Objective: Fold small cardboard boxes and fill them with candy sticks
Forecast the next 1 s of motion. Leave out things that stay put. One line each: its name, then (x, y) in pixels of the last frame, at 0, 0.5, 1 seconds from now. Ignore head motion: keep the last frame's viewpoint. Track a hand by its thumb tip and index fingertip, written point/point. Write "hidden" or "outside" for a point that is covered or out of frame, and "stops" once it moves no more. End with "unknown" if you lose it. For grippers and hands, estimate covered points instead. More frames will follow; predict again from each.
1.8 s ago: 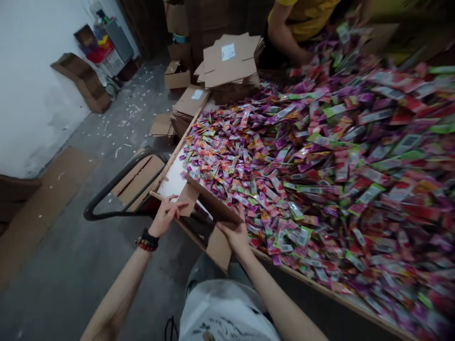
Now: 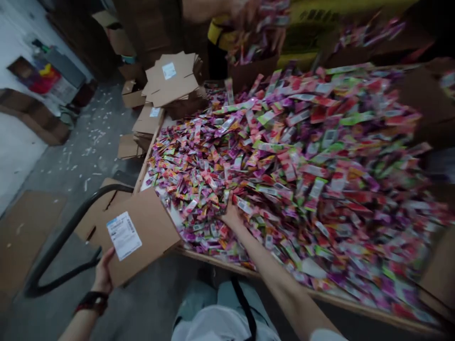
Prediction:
small cardboard box with white label: (141, 234) (173, 228) (176, 224)
left hand: (118, 252)/(124, 247) (157, 243)/(163, 236) (157, 238)/(163, 233)

